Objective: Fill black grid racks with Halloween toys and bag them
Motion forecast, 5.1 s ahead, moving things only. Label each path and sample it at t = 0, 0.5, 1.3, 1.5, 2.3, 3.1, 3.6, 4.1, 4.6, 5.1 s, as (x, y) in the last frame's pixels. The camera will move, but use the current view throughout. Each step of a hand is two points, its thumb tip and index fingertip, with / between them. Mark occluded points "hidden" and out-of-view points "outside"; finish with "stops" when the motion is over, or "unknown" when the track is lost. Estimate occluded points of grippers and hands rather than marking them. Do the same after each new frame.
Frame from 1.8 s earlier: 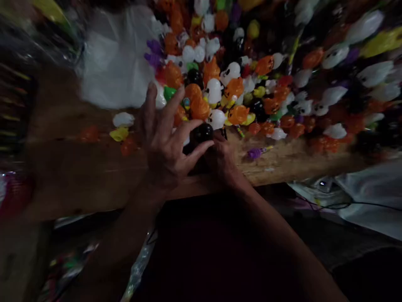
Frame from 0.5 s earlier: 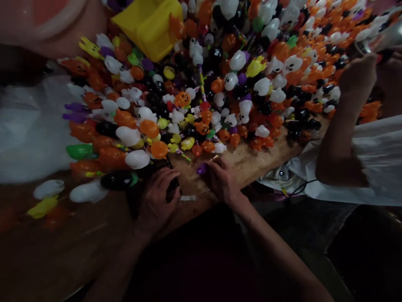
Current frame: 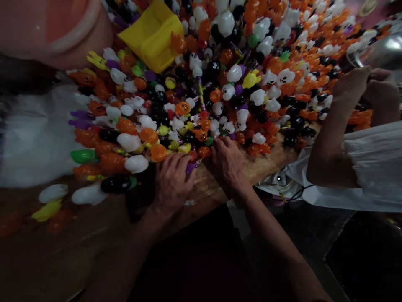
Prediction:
black grid rack: (139, 197) (139, 197) (161, 189) (161, 181) (157, 187) stops
black-headed toy stick: (117, 184) (117, 184) (117, 184) (117, 184) (126, 174) (123, 174) (129, 173) (127, 168) (127, 167) hidden
orange pumpkin stick with green collar: hidden (223, 133) (168, 162) (166, 153) (160, 148) stops
orange pumpkin stick: hidden hidden hidden hidden hidden hidden hidden hidden (199, 122) (168, 177)
left hand: (194, 168)/(194, 158) (193, 167)/(199, 156) (153, 195)/(162, 188) (145, 204)/(157, 195) (129, 179)/(117, 166) (136, 164)/(132, 153) (139, 162)/(135, 155) (138, 161)/(136, 157) (134, 161)/(136, 155) (131, 162)/(137, 154)
right hand: (215, 146)/(212, 144) (211, 153)/(214, 149) (159, 171)/(161, 173) (176, 178)/(169, 172) (147, 173)/(141, 168) (197, 170)/(191, 164) (213, 145)/(211, 148) (214, 134)/(212, 138) (208, 105)/(205, 109) (164, 177)/(162, 175)

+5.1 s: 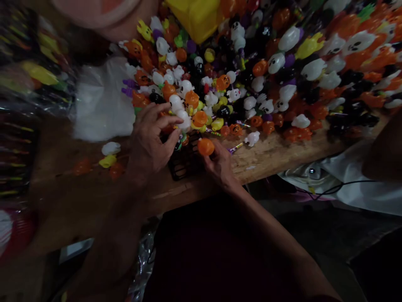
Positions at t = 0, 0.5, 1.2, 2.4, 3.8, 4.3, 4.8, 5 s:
orange pumpkin stick: (205, 147) (196, 139) (193, 132) (187, 135) stops
orange pumpkin stick with white collar: hidden hidden hidden hidden (222, 119) (234, 137) (238, 145) (244, 155)
white ghost toy stick: hidden hidden hidden hidden hidden hidden (267, 64) (249, 118)
small white ghost toy stick: (252, 138) (252, 138) (252, 138) (252, 138) (231, 129) (252, 138) stops
right hand: (198, 149)/(195, 147) (194, 145)/(191, 146) (188, 142)/(191, 144) (230, 139)/(222, 131) (234, 135)/(233, 137) (239, 65)/(238, 70) (246, 90)/(249, 93) (233, 134)/(232, 136)

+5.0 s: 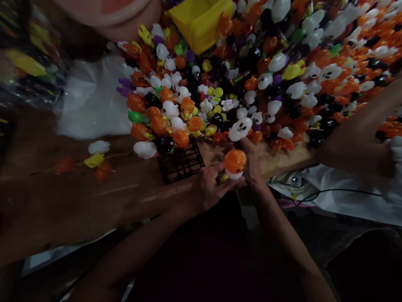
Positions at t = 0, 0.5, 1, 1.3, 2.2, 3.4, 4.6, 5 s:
orange pumpkin stick with white collar: (235, 162) (187, 164) (208, 151) (214, 156) (240, 160) stops
white ghost toy stick: (241, 128) (221, 139) (213, 141) (209, 148) (219, 142) hidden (194, 141) (194, 141)
purple-headed toy stick: hidden hidden (196, 191) (196, 194) hidden hidden (209, 165) (224, 158)
left hand: (239, 176)/(236, 175) (198, 178)/(201, 177) (212, 172)/(210, 175) (216, 175)/(213, 179) (209, 169)/(219, 157) (177, 94)/(180, 90) (224, 162)/(223, 163) (234, 149)/(238, 137)
right hand: (226, 142)/(224, 143) (216, 157)/(213, 157) (222, 160)/(224, 154) (225, 173)/(219, 160) (236, 149)/(235, 144) (187, 141)/(187, 137) (243, 148)/(236, 147) (278, 119)/(270, 122)

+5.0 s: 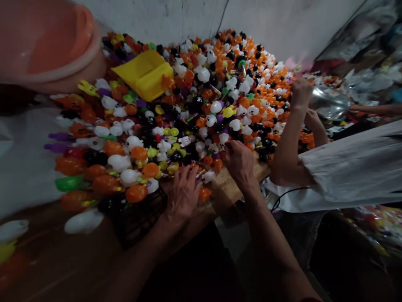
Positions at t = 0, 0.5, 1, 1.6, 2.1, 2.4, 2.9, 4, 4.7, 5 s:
black grid rack: (141, 216) (132, 209) (138, 216) (134, 220) (149, 215) (154, 213) (155, 211) (142, 213) (130, 231) (130, 231)
purple-headed toy stick: (185, 194) (199, 181) stops
left hand: (197, 180)/(198, 167) (156, 205)/(164, 200) (148, 219)/(159, 210) (150, 219)/(160, 210) (159, 221)/(163, 214) (173, 224)/(170, 218) (169, 223)/(167, 215) (161, 213)/(170, 207) (188, 196)/(186, 191) (180, 201)/(181, 194)
right hand: (226, 147)/(222, 149) (164, 177)/(165, 177) (177, 172)/(172, 171) (169, 149)/(169, 151) (196, 132)/(194, 132) (217, 104)/(224, 99) (229, 95)/(225, 95) (225, 83)/(232, 81) (181, 176)/(187, 158) (180, 200)/(183, 178)

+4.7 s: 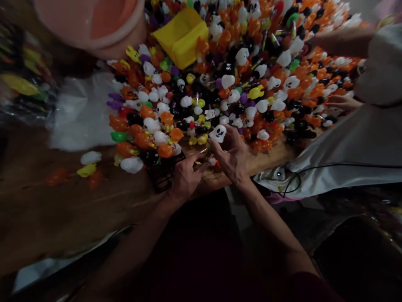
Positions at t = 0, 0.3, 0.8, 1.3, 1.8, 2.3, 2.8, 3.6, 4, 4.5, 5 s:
black grid rack: (165, 174) (165, 174) (169, 168) (168, 170) (169, 170) (169, 171) (168, 170) (167, 170) (174, 162) (179, 165) (168, 164)
orange pumpkin stick with white collar: (223, 162) (223, 162) (223, 162) (223, 162) (223, 162) (223, 162) (223, 162) (209, 144) (197, 154) (200, 154) (190, 155)
white skull stick with green collar: (218, 134) (213, 135) (199, 152) (193, 146) (189, 141) (182, 143) (183, 145) (181, 136) stops
left hand: (210, 159)/(209, 156) (203, 162)/(204, 158) (168, 184)/(170, 179) (156, 191)/(159, 185) (156, 192)/(160, 185) (155, 193)/(160, 185) (187, 151)/(188, 128) (187, 183)/(189, 176) (191, 173)/(195, 172) (172, 182)/(172, 175) (173, 180)/(176, 175)
right hand: (207, 138)/(214, 125) (204, 158)/(208, 142) (189, 170)/(191, 175) (190, 153)/(191, 155) (182, 149)/(184, 156) (180, 151)/(184, 157) (180, 155)/(180, 158) (203, 154)/(201, 148) (215, 162)/(211, 160) (210, 164)/(207, 162) (188, 175)/(184, 177)

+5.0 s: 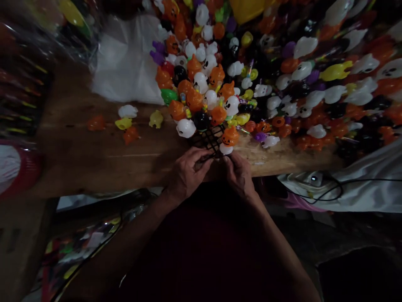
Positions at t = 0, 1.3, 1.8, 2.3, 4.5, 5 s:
black grid rack: (209, 140) (217, 140) (212, 147) (207, 153) (203, 153) (203, 153)
orange pumpkin stick with white collar: (230, 136) (193, 143) (182, 152) (182, 152) (182, 152) hidden
left hand: (210, 158)/(212, 154) (193, 154)/(195, 149) unknown
right hand: (224, 157)/(218, 159) (193, 151)/(193, 154) (282, 114)/(276, 114) (280, 93)/(273, 92) (193, 150)/(190, 149) (294, 103)/(286, 103)

